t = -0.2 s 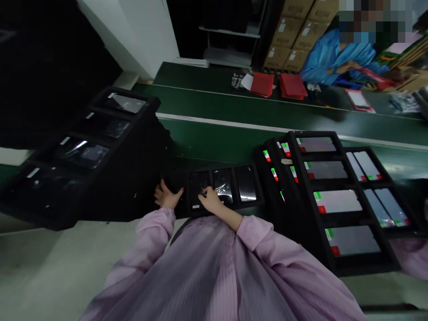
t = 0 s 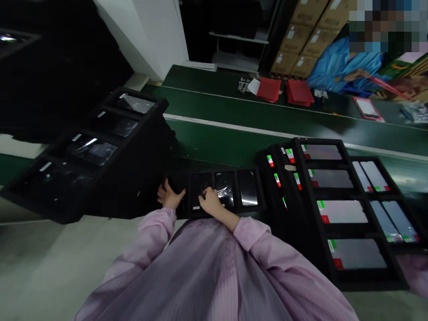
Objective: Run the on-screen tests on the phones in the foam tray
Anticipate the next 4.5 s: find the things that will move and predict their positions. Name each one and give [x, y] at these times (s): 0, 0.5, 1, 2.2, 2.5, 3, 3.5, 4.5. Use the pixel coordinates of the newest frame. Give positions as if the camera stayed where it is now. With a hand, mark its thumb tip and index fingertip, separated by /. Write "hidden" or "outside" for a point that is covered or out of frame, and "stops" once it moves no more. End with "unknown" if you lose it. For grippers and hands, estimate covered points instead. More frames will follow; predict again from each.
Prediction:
left hand: [184, 188]/[164, 177] [184, 189]/[164, 177] [182, 186]/[164, 177] [173, 197]/[158, 190] stops
right hand: [199, 195]/[199, 193] [225, 194]/[227, 192] [228, 191]/[229, 190] [249, 203]/[247, 205] [243, 202]/[240, 196] [242, 195]/[241, 187] [216, 194]/[214, 191] [200, 212]/[199, 214]

